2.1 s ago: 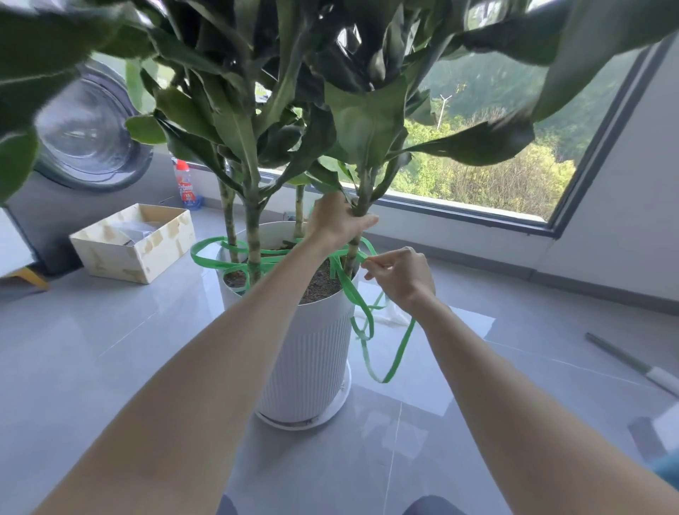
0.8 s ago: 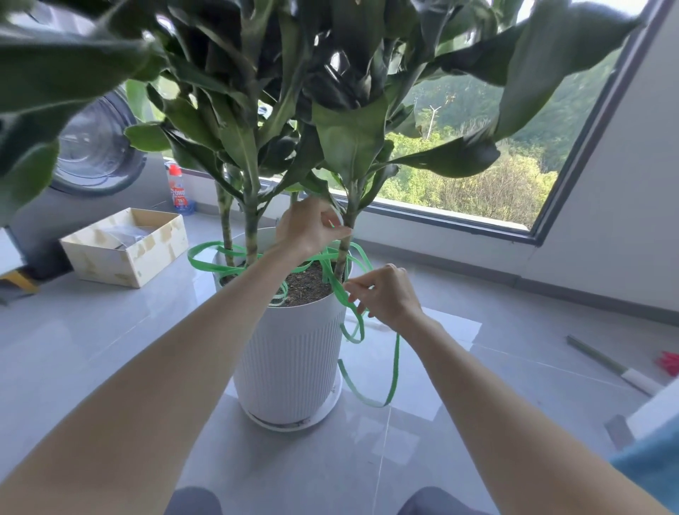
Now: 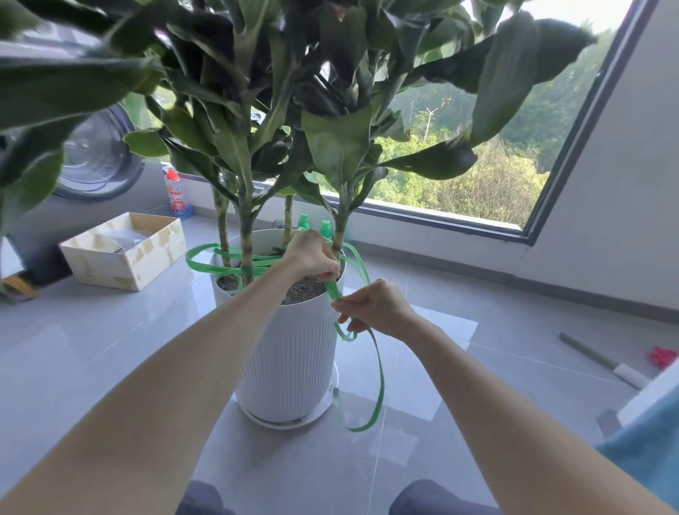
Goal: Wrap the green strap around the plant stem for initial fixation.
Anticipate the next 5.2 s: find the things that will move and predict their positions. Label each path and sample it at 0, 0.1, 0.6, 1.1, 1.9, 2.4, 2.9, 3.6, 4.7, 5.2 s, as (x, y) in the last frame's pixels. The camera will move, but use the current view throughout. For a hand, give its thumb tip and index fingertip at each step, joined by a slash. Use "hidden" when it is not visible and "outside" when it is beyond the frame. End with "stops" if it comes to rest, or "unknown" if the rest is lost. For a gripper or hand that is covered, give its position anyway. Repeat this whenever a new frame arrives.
green plastic strap: (332, 287) (333, 288) (329, 279) (325, 268) (311, 261) (294, 262) (284, 263) stops
left hand: (336, 269)/(335, 272) (335, 269)/(332, 270) (320, 270)/(319, 273) (315, 270)/(314, 273) (293, 276)/(289, 286) (247, 281)/(241, 291) (235, 274)/(227, 282) (234, 263)/(228, 268) (234, 262)/(237, 259) (230, 268)/(237, 263)
right hand: (336, 306)/(336, 308) (338, 310)/(338, 312) (374, 275)/(355, 267) (353, 263)/(332, 236) (348, 263)/(332, 233) (338, 267)/(330, 230) (332, 268)/(334, 229) (332, 268)/(335, 228) (335, 264)/(336, 237) (332, 263)/(337, 235)

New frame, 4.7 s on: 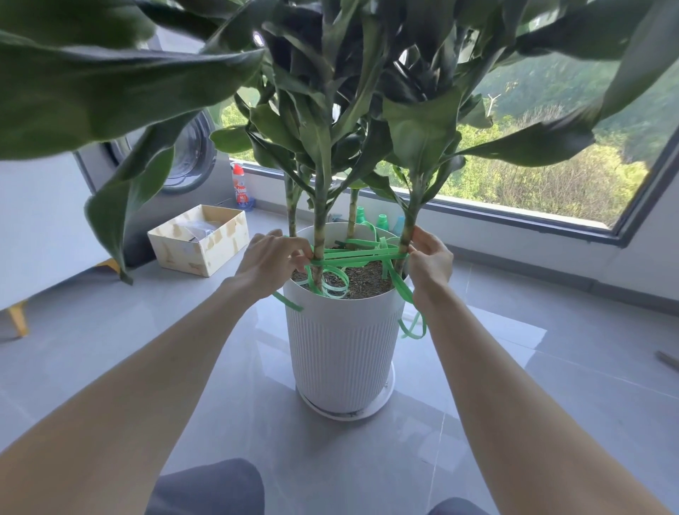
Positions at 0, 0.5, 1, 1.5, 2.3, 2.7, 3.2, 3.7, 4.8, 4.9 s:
left hand: (308, 254)/(309, 251) (303, 260)/(309, 255) (306, 251)/(305, 249) (310, 249)/(307, 248) (310, 259)/(310, 250) (311, 259)/(317, 254) (314, 259)/(327, 257) (315, 260)/(336, 257) (321, 253)/(343, 257) (322, 252)/(335, 260)

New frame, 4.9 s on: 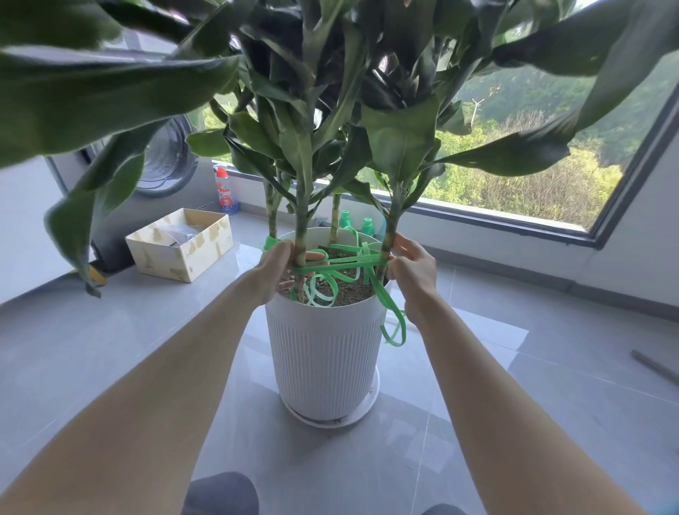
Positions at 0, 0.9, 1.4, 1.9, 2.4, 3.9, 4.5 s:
green plastic strap: (342, 264) (326, 263) (315, 266) (313, 271) (313, 271) (336, 261) (340, 265)
left hand: (301, 259)/(313, 268) (247, 261)/(256, 260) (267, 257)/(271, 254) (265, 264)/(285, 249) (280, 246)/(277, 240) (290, 227)/(319, 260) (290, 222)/(332, 258)
right hand: (393, 275)/(391, 237) (373, 254)/(354, 251) (329, 244)/(324, 243) (307, 252)/(304, 255) (296, 255)/(303, 249) (369, 243)/(368, 248) (386, 283)/(386, 275)

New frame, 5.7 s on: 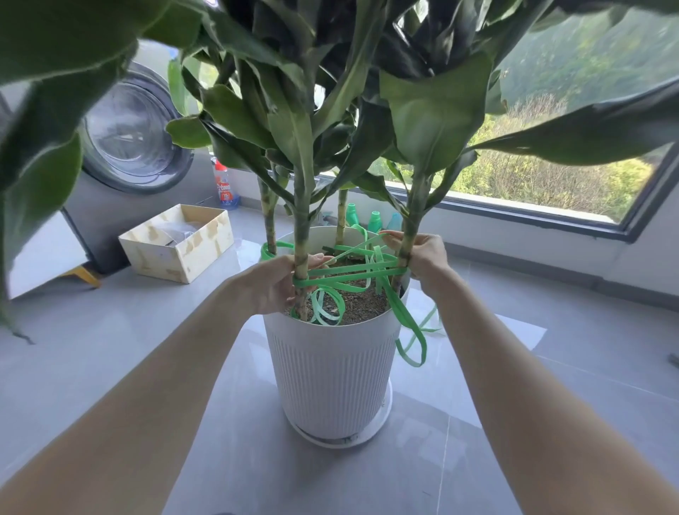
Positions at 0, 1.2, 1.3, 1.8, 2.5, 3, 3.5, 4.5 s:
left hand: (320, 264)/(333, 266) (306, 250)/(318, 269) (305, 248)/(318, 269) (300, 247)/(316, 271) (301, 247)/(321, 272) (296, 248)/(320, 275) (288, 251)/(312, 276) (277, 261)/(300, 275)
right hand: (383, 236)/(386, 240) (405, 253)/(411, 249) (407, 254)/(411, 249) (405, 256)/(410, 250) (407, 260)/(411, 255) (408, 265)/(408, 263) (413, 270)/(409, 271) (401, 283)/(392, 297)

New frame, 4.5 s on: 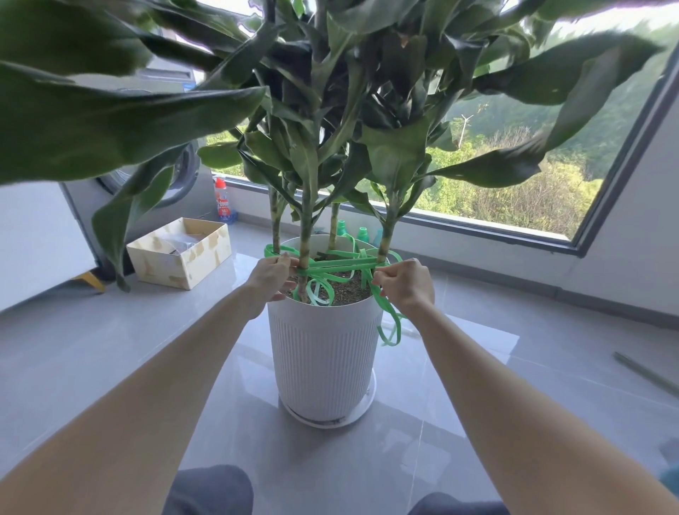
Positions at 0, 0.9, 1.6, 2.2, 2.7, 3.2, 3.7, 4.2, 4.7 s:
green plastic strap: (342, 264) (337, 264) (332, 263) (352, 260) (351, 260) (348, 260) (327, 263) (312, 265) (316, 266)
left hand: (287, 253)/(303, 265) (285, 251)/(304, 265) (282, 247)/(284, 268) (348, 265)/(343, 266) (341, 268)/(337, 273) (335, 261)/(334, 270) (306, 270)/(304, 276) (284, 279)/(284, 283) (282, 285)/(276, 291)
right hand: (380, 272)/(374, 283) (383, 261)/(381, 283) (381, 261)/(378, 254) (380, 261)/(376, 257) (378, 262)/(374, 258) (367, 262)/(365, 259) (349, 264)/(349, 260) (334, 264)/(335, 267) (350, 269)/(346, 267)

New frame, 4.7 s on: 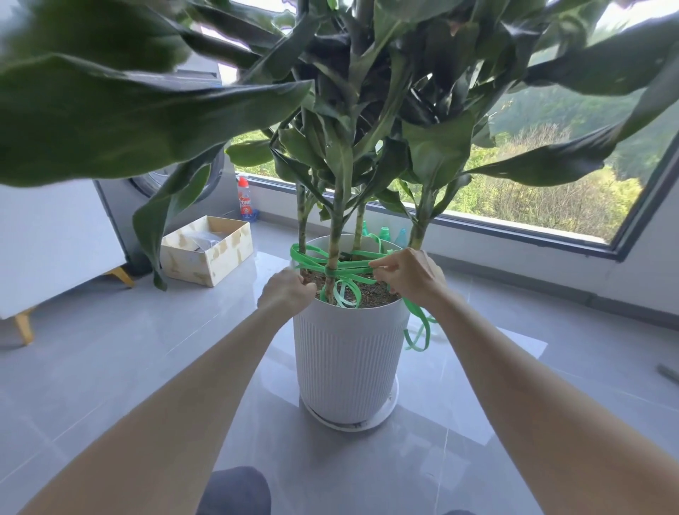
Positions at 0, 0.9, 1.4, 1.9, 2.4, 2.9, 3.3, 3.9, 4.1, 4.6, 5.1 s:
green plastic strap: (348, 268) (375, 276) stops
leafy plant in white ribbed pot: (349, 325) (349, 325) (359, 324) (358, 326) (357, 336) (361, 335) (360, 335) (353, 333) (339, 331) stops
right hand: (379, 270)/(374, 268) (422, 297)/(405, 286) (404, 302)/(401, 293) (400, 303)/(400, 290) (379, 313)/(392, 318) (387, 323)/(395, 321) (379, 320)/(399, 321) (342, 313)/(370, 318) (313, 304)/(335, 311) (323, 303)/(332, 311) (385, 308)/(386, 312)

